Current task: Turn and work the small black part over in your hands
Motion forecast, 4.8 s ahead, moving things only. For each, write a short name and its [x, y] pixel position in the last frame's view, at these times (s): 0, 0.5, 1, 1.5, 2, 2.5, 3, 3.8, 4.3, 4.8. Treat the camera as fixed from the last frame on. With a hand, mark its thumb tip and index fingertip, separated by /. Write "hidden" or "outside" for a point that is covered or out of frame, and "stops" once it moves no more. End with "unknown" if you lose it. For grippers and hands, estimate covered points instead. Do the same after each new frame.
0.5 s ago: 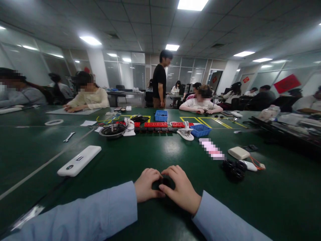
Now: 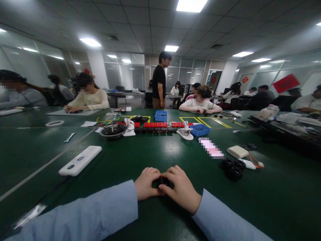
right hand: [161, 186]/[160, 179] [165, 187]/[156, 179] [168, 188]/[154, 185] [168, 187]/[157, 198] [167, 192]/[165, 207] [167, 183]/[164, 176] [162, 187]/[163, 180] [168, 189]/[157, 183] [169, 187]/[159, 192] [167, 185]/[161, 198]

